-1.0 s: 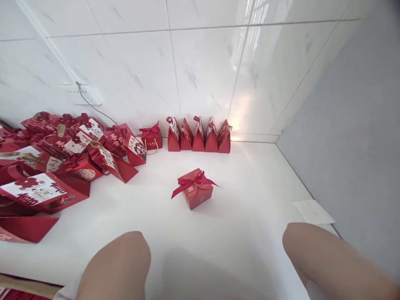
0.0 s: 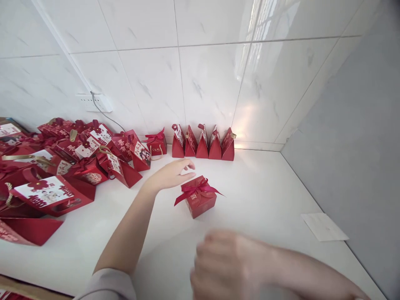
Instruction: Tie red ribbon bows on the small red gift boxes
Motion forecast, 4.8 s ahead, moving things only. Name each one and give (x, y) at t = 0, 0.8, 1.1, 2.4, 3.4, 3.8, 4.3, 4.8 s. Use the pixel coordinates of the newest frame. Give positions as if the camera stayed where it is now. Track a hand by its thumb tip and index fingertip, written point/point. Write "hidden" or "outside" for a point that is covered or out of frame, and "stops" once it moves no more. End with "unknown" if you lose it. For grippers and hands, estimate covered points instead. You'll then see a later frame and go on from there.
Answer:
small red gift box with ribbon bow: (199, 197) (200, 201) (199, 201) (199, 207) (201, 205) stops
left hand: (196, 174)/(196, 171) (188, 196)/(188, 187) (190, 195)/(191, 187) (201, 193)/(180, 190) (197, 197)/(181, 189) (197, 197)/(181, 188) (197, 181)/(181, 192) (193, 188)/(182, 194)
right hand: outside/(197, 297) (205, 173)/(203, 182) (203, 178)/(201, 186) (202, 182)/(206, 195) (203, 184)/(208, 193) (205, 184)/(212, 192) (205, 183)/(210, 193) (205, 183)/(209, 193)

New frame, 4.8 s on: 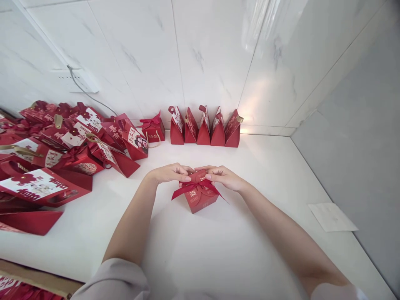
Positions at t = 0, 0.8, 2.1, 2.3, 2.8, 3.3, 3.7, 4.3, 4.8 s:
small red gift box with ribbon bow: (199, 191) (199, 192) (196, 193) (197, 184) (199, 174) (203, 175) (200, 176) (192, 176) (174, 169)
left hand: (192, 181)/(181, 186) (196, 184)/(181, 188) (170, 210)/(184, 185) (186, 189)/(189, 178) (187, 177)/(192, 169) (192, 189)/(194, 170) (183, 180)/(191, 171) (179, 178)/(186, 169) (164, 174)/(188, 168)
right hand: (207, 175)/(210, 186) (209, 188)/(222, 194) (214, 206)/(200, 175) (206, 199)/(201, 182) (209, 184)/(210, 165) (217, 180)/(210, 165) (210, 187)/(222, 167) (209, 193)/(213, 174) (210, 189)/(211, 174)

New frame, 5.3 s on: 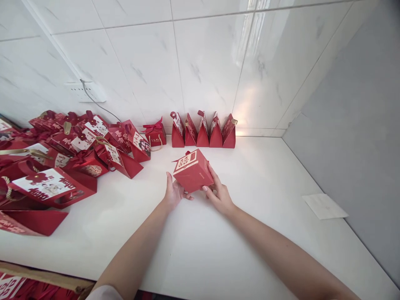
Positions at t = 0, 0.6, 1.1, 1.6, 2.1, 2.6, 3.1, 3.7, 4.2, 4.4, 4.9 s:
small red gift box with ribbon bow: (193, 171) (197, 168) (200, 163) (195, 167) (194, 168) (174, 164) (174, 162) (199, 178) (192, 181) stops
left hand: (170, 172)/(193, 173) (177, 173)/(189, 169) (189, 183)/(188, 167) (177, 172)/(191, 178) (181, 178)/(193, 175) (166, 170)/(187, 172) (168, 170)/(185, 170) (191, 188)/(187, 167) (178, 184)/(180, 178) (185, 185)/(182, 184) (180, 176)/(184, 185)
right hand: (204, 187)/(210, 166) (209, 180)/(210, 166) (213, 181)/(208, 169) (207, 188)/(205, 176) (205, 196)/(202, 181) (206, 192)/(204, 178) (212, 176)/(213, 171) (217, 173)/(215, 167) (218, 173)/(213, 186) (205, 190)/(205, 207) (188, 203)/(187, 215)

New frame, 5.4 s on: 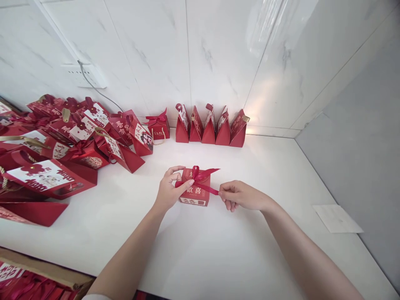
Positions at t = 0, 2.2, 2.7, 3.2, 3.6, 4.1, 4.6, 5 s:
small red gift box with ribbon bow: (195, 187) (205, 176) stops
left hand: (192, 181)/(182, 188) (187, 179)/(185, 163) (214, 202)/(200, 173) (196, 186)/(201, 180) (186, 176)/(185, 187) (192, 182)/(191, 187) (191, 184)/(192, 188) (185, 185)/(188, 171)

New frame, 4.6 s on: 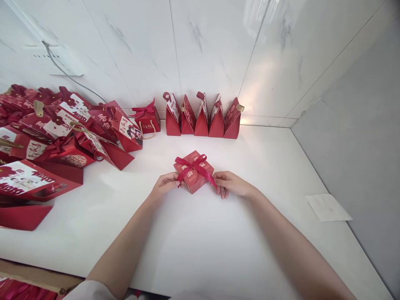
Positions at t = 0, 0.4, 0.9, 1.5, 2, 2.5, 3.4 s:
small red gift box with ribbon bow: (194, 172) (195, 170) (193, 173) (192, 174) (193, 182) (193, 183) (189, 183)
left hand: (181, 182)/(182, 185) (175, 182)/(178, 167) (191, 192)/(179, 159) (188, 191)/(178, 161) (169, 177)/(174, 163) (185, 178)/(183, 180) (166, 168)/(165, 170)
right hand: (212, 182)/(215, 186) (212, 177)/(216, 177) (214, 183)/(205, 167) (213, 182)/(206, 175) (213, 182)/(208, 179) stops

